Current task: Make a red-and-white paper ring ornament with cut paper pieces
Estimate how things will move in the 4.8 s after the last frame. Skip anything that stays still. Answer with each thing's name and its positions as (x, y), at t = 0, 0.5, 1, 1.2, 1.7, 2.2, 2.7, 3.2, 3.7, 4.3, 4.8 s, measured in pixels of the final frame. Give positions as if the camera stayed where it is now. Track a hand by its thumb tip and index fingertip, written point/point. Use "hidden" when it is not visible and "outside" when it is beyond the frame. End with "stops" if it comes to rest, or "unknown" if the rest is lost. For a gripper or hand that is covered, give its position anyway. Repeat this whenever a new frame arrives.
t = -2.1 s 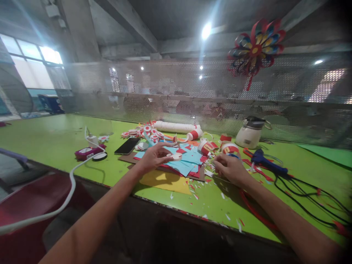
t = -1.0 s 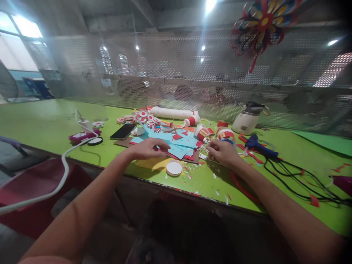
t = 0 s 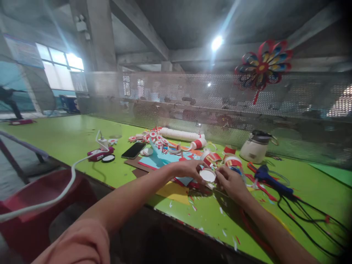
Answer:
left hand: (205, 188)/(211, 172) (209, 181)/(216, 168) (206, 172)/(210, 166) (209, 172)/(210, 165) (213, 180)/(213, 171) (212, 181)/(217, 173) (211, 180)/(218, 173) (210, 175)/(209, 171) (209, 173)/(211, 171) (206, 172)/(207, 170) (207, 172)/(208, 171)
right hand: (214, 172)/(216, 176) (215, 172)/(216, 177) (214, 172)/(216, 178) (215, 170)/(217, 176) (216, 169)/(215, 172) (215, 171)/(213, 172) (214, 169)/(213, 171) (213, 171)/(214, 168) (214, 168)/(215, 168) (259, 150)/(260, 155) (272, 180)/(271, 180)

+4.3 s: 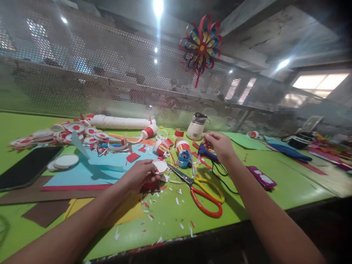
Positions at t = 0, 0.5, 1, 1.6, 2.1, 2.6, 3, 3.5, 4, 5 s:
white paper cup-bottom disc: (160, 166) (161, 168) (160, 166) (159, 165) (159, 169) (159, 171) stops
blue hot glue gun: (207, 153) (206, 151) (205, 150) (220, 135) (190, 163) (186, 169) (184, 169) (183, 170) stops
right hand: (204, 135)/(204, 139) (209, 154)/(208, 154) (204, 156)/(208, 151) (212, 137)/(211, 142) (186, 173)/(180, 170) (188, 178)/(182, 174) (184, 176)/(178, 176) (183, 177)/(182, 181) (183, 177)/(179, 179) (183, 179)/(181, 183)

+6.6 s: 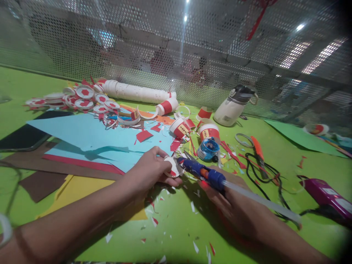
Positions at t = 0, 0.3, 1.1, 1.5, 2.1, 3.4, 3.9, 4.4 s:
white paper cup-bottom disc: (172, 167) (172, 167) (172, 167) (172, 167) (172, 167) (172, 167) (173, 164) (170, 157)
blue hot glue gun: (204, 172) (205, 172) (205, 172) (204, 173) (207, 171) (204, 172) (244, 146) (246, 140)
left hand: (174, 169)/(170, 157) (174, 170)/(170, 157) (175, 170)/(170, 157) (175, 170)/(170, 157) (175, 171)/(170, 157) (174, 170)/(171, 157) (174, 167)/(169, 154) (175, 161)/(169, 148)
right hand: (204, 183)/(199, 185) (204, 184)/(201, 185) (204, 184)/(200, 185) (204, 185)/(198, 186) (207, 181)/(204, 186) (204, 185)/(199, 184) (237, 157)/(236, 160) (239, 148)/(243, 140)

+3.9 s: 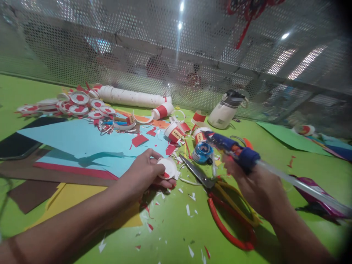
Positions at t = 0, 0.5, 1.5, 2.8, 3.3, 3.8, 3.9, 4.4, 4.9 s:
white paper cup-bottom disc: (167, 169) (165, 162) (167, 164) (172, 178) stops
blue hot glue gun: (234, 150) (239, 143) hidden (242, 154) stops
left hand: (168, 171)/(164, 159) (169, 166)/(163, 153) (168, 171)/(165, 155) (176, 181)/(173, 169) (174, 180)/(172, 168) (174, 182)/(173, 170) (173, 182)/(173, 169) (175, 183)/(174, 173) (174, 177)/(173, 167)
right hand: (227, 160)/(227, 162) (231, 151)/(235, 143) unknown

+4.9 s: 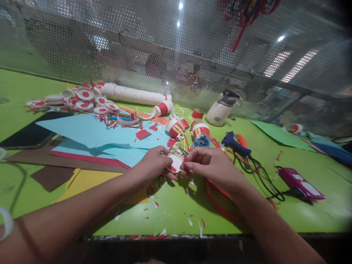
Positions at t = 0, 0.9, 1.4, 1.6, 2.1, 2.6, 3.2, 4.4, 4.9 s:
white paper cup-bottom disc: (175, 164) (178, 170) stops
left hand: (176, 163)/(175, 155) (181, 167)/(178, 161) (180, 168)/(180, 163) (179, 169)/(179, 163) (180, 170)/(179, 164) stops
right hand: (184, 165)/(186, 166) (184, 161)/(178, 149) (184, 163)/(177, 149) (185, 163)/(177, 149) (184, 164)/(174, 150) (184, 165)/(174, 151) (189, 156)/(184, 146) (184, 165)/(186, 169) (185, 165)/(184, 165)

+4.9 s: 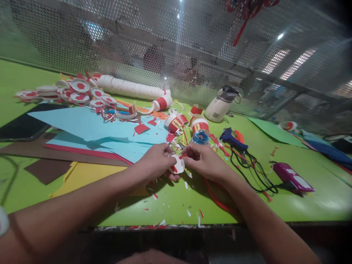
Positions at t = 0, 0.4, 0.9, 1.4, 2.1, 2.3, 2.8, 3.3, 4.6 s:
white paper cup-bottom disc: (177, 164) (178, 165) (178, 165) (178, 165) (177, 158) (177, 159) (177, 160) (177, 160) (175, 155)
left hand: (180, 162)/(178, 156) (180, 163)/(179, 156) (178, 163)/(179, 156) (181, 163)/(179, 157) (182, 159)/(186, 156) (182, 161)/(188, 158) (181, 162)/(181, 161) (186, 159)/(186, 160) (179, 155)/(177, 150)
right hand: (184, 159)/(183, 160) (182, 160)/(183, 161) (183, 160)/(183, 163) (184, 160)/(182, 163) (179, 161)/(179, 162) (177, 164)/(179, 165) (179, 161)/(180, 165) (180, 160)/(179, 164) (255, 126)/(252, 128)

